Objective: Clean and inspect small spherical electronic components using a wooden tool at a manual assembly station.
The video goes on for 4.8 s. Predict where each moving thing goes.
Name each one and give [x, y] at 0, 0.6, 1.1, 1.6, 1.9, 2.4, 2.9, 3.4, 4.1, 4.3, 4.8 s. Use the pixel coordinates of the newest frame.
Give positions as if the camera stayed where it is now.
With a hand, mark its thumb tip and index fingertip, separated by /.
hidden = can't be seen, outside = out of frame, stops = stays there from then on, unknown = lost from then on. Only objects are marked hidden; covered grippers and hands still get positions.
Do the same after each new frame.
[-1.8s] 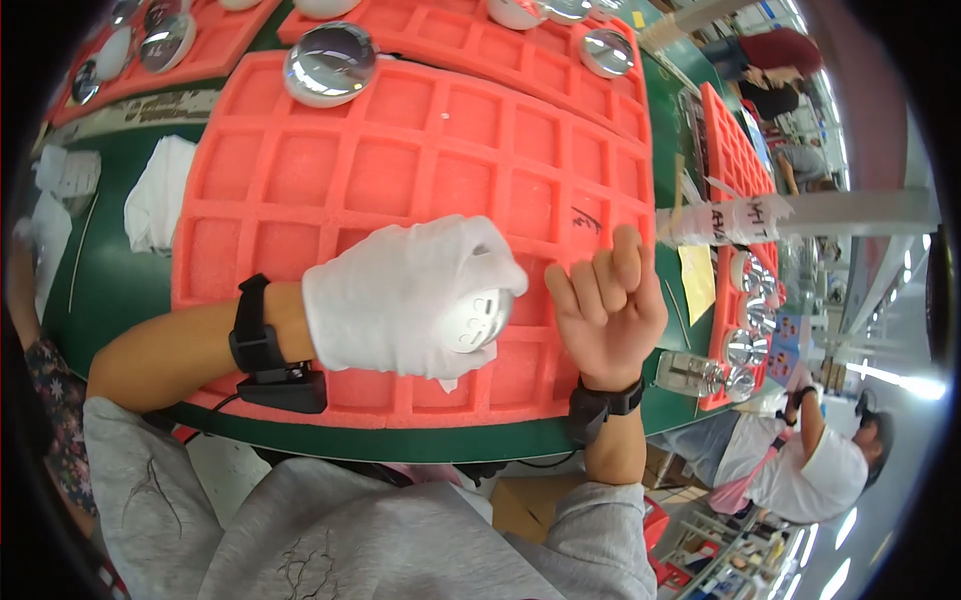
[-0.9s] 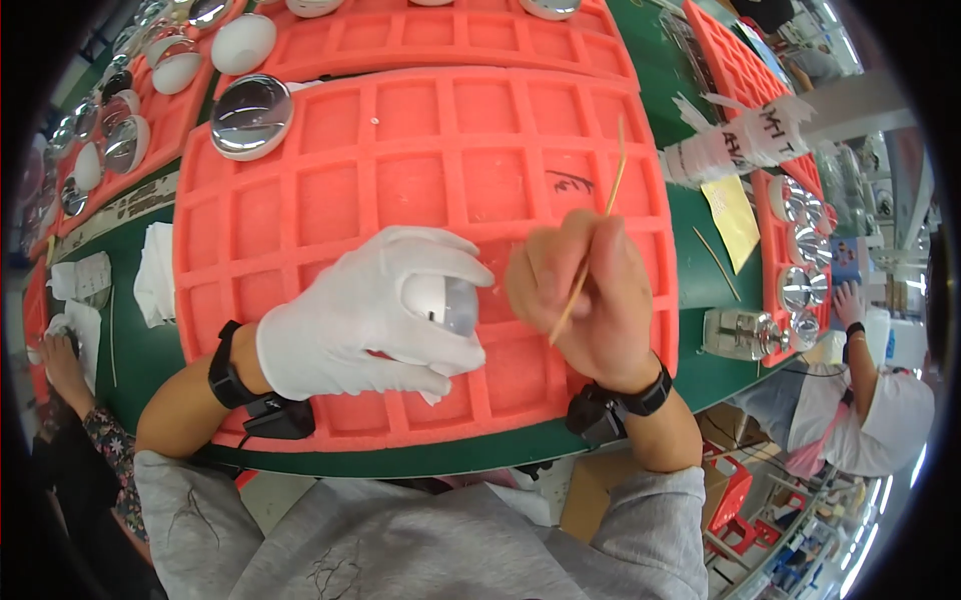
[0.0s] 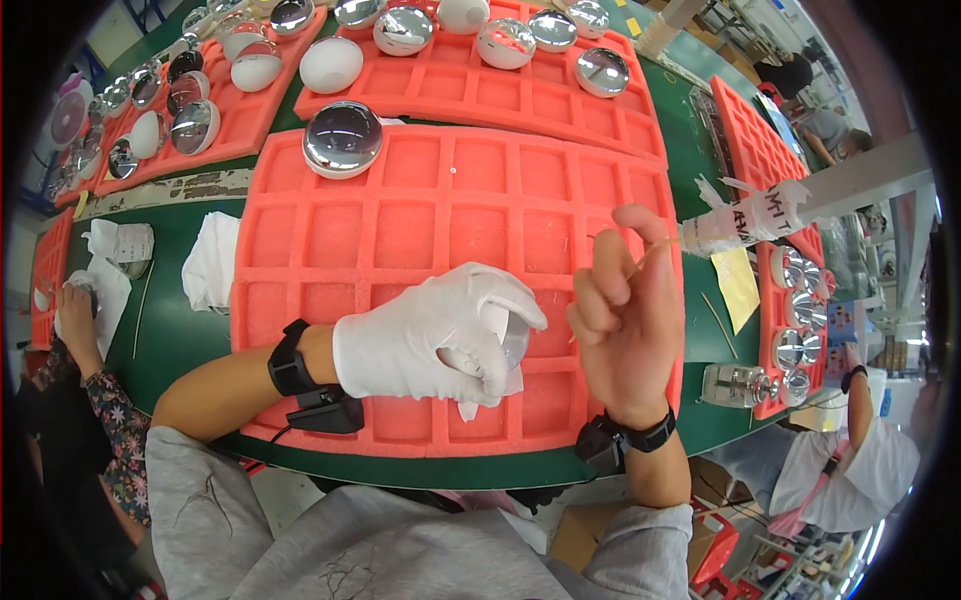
white and chrome spherical device: [495, 339] [483, 339] [486, 348] [480, 350] [479, 348] [476, 348] [487, 354] [496, 372] [498, 347] [497, 354] [495, 346]
thin wooden stick: [628, 273] [595, 295] [617, 284] [629, 246] [636, 252] [606, 237] [565, 204] [579, 258] [588, 260] [604, 232] [611, 258]
left hand: [486, 403]/[493, 393] [501, 389]/[507, 313] [504, 390]/[515, 317] [506, 385]/[522, 307] [503, 403]/[517, 299] [503, 393]/[508, 311] [516, 374]/[515, 314] [508, 374]/[517, 337] [509, 370]/[510, 293] stops
right hand: [650, 244]/[609, 229] [652, 238]/[614, 320] [661, 266]/[585, 339] [664, 243]/[597, 323] [661, 256]/[589, 333] [619, 268]/[566, 333] [599, 242]/[574, 302] [596, 261]/[561, 339] [617, 211]/[597, 294] [627, 232]/[587, 318] [637, 223]/[599, 304]

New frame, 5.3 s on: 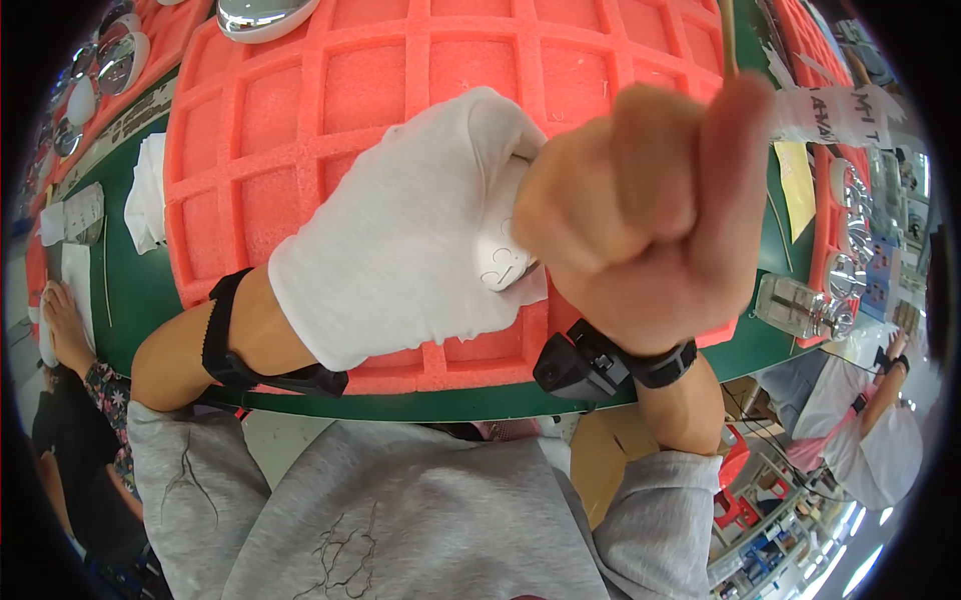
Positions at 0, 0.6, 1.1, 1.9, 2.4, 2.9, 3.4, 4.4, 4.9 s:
white and chrome spherical device: [503, 249] [499, 241] [490, 248] hidden hidden hidden hidden [540, 240] [547, 242]
thin wooden stick: [730, 72] [735, 72] [734, 111] [668, 169] [683, 215] [641, 230] [596, 266] [611, 351] [616, 362]
left hand: [517, 266]/[543, 167] [527, 276]/[532, 160] [528, 283]/[526, 165] [530, 256]/[525, 223] [523, 249]/[526, 187] [544, 241]/[544, 181] [541, 263]/[546, 200] [512, 279]/[548, 191] [518, 276]/[547, 190]
right hand: [757, 66]/[683, 183] [777, 96]/[671, 219] [782, 113]/[672, 225] [573, 217]/[586, 176] [592, 220]/[607, 198] [602, 224]/[615, 189] [614, 255]/[633, 236] [569, 285]/[589, 298] [572, 291]/[590, 307]

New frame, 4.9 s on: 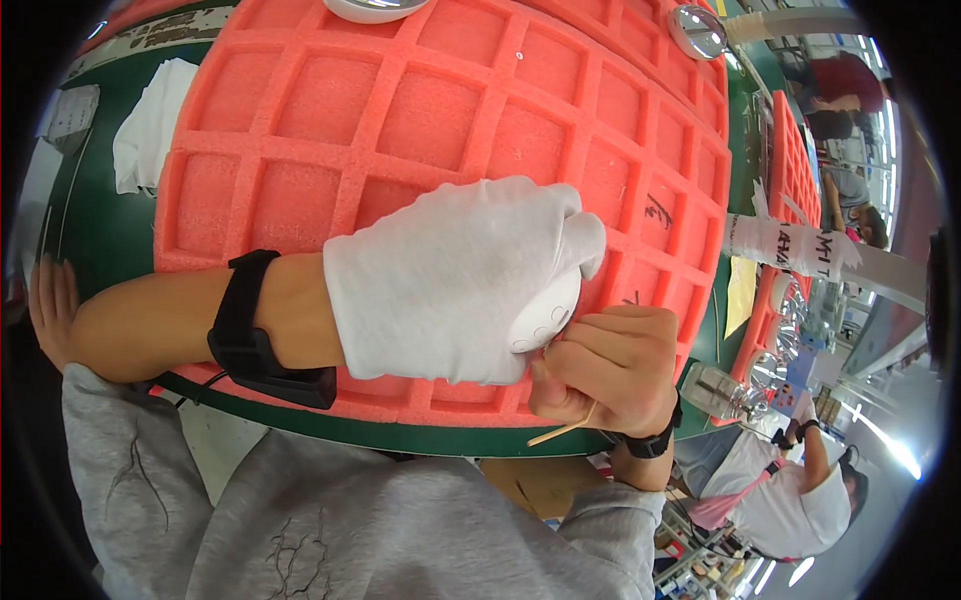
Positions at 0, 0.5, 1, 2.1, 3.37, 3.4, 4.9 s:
white and chrome spherical device: [545, 312] [551, 313] hidden [576, 309] [514, 314] [516, 309] [501, 300]
thin wooden stick: [583, 421] [609, 376] [605, 334] [647, 348] [645, 349] [662, 341] [628, 285]
left hand: [508, 333]/[560, 270] [516, 337]/[566, 271] [548, 293]/[555, 266] [531, 338]/[567, 292] [521, 358]/[569, 300] [525, 356]/[571, 300] [485, 363]/[582, 275]
right hand: [554, 357]/[570, 374] [550, 357]/[589, 361] [569, 329]/[619, 340] [582, 330]/[618, 353] [622, 373]/[555, 395] [642, 365]/[563, 391] [636, 299]/[652, 253]

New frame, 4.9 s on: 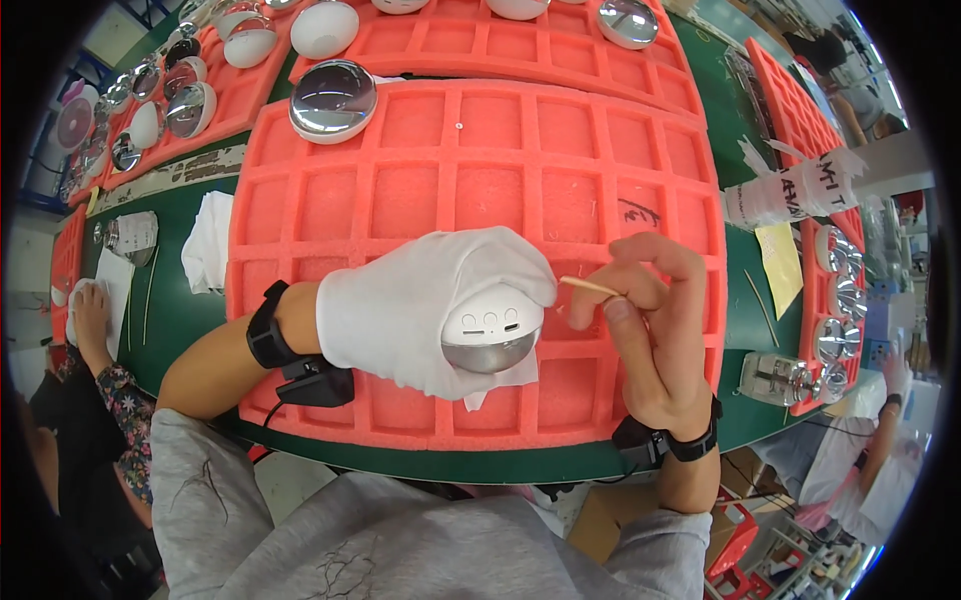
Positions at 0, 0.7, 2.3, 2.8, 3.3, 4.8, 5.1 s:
white and chrome spherical device: [491, 330] [512, 339] [510, 346] stops
thin wooden stick: [598, 288] [539, 355] [533, 353] [533, 353] [531, 353] [518, 357] [500, 349]
left hand: [493, 388]/[557, 292] [492, 372]/[526, 310] [506, 379]/[542, 326] [509, 380]/[541, 325] [502, 377]/[543, 324] [503, 372]/[539, 327] [513, 369]/[544, 312]
right hand: [616, 300]/[605, 251] [558, 353]/[560, 354] [551, 363]/[564, 353] [551, 362]/[564, 351] [547, 366]/[562, 360] [532, 373]/[564, 372] [526, 363]/[556, 366]

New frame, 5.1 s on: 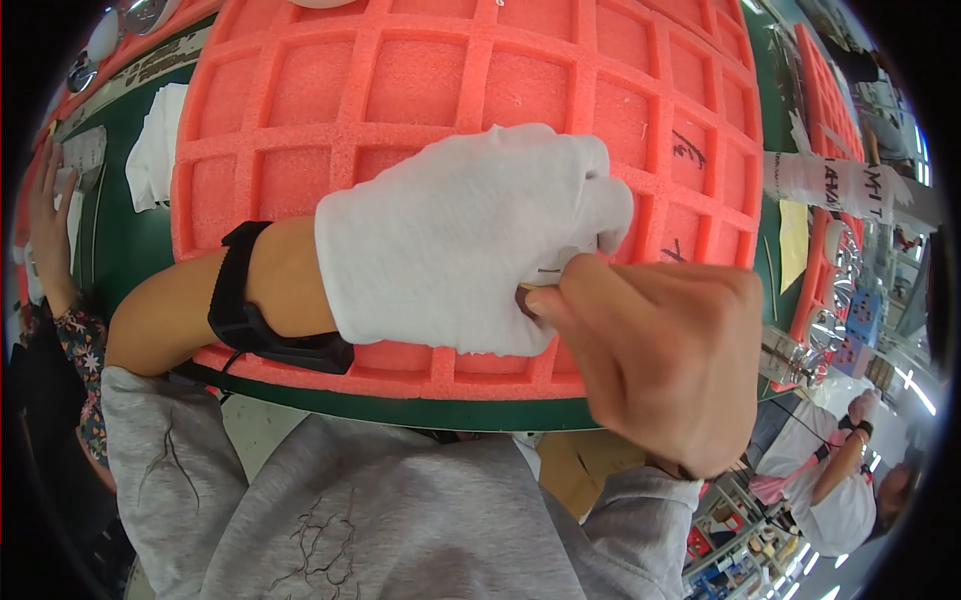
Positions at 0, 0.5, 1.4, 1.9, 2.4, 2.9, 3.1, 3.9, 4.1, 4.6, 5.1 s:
white and chrome spherical device: [544, 280] [541, 288] [547, 298] [550, 283] [547, 287] [542, 290] [550, 280] [545, 266] [544, 259] [540, 262] [532, 273]
thin wooden stick: [529, 286] [574, 298] [559, 311] [572, 303] [566, 299] [549, 300] [577, 295] [714, 262] [728, 229] [594, 279] [571, 294]
left hand: [532, 309]/[584, 246] [508, 307]/[580, 247] [504, 311]/[582, 251] [515, 307]/[583, 244] [508, 309]/[584, 245] [512, 301]/[584, 246] [515, 299]/[574, 246] [574, 290]/[594, 276] [593, 295]/[578, 273] [533, 329]/[577, 237] [524, 323]/[582, 242]
right hand: [559, 307]/[599, 318] [584, 305]/[601, 304] [577, 325]/[608, 318] [587, 313]/[599, 306] [585, 311]/[593, 309] [579, 309]/[592, 306] [584, 303]/[595, 304] [818, 191]/[807, 145] [710, 304]/[779, 242] [615, 285]/[613, 270] [588, 307]/[589, 308]

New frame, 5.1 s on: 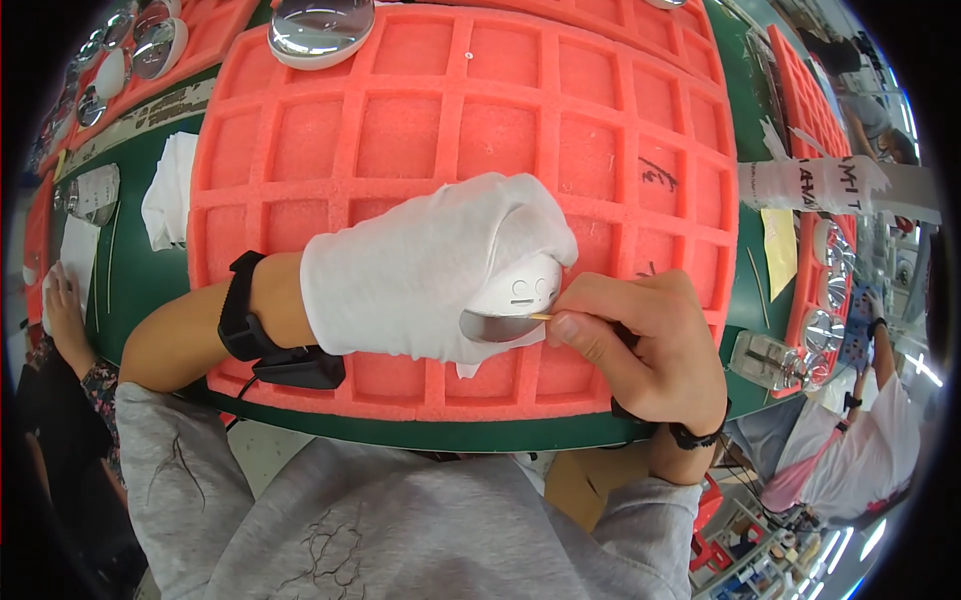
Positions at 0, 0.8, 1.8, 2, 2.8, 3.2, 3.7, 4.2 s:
left hand: [505, 346]/[551, 268] [502, 342]/[548, 266] [501, 329]/[542, 264] [501, 326]/[545, 267] [491, 324]/[548, 268] [491, 328]/[540, 271] [493, 329]/[544, 273] [505, 328]/[542, 267]
right hand: [559, 327]/[562, 328] [566, 320]/[566, 329] [572, 316]/[565, 328] [572, 303]/[563, 321] [553, 318]/[551, 319] [564, 303]/[558, 319] [552, 317]/[554, 317] [553, 314]/[556, 315]

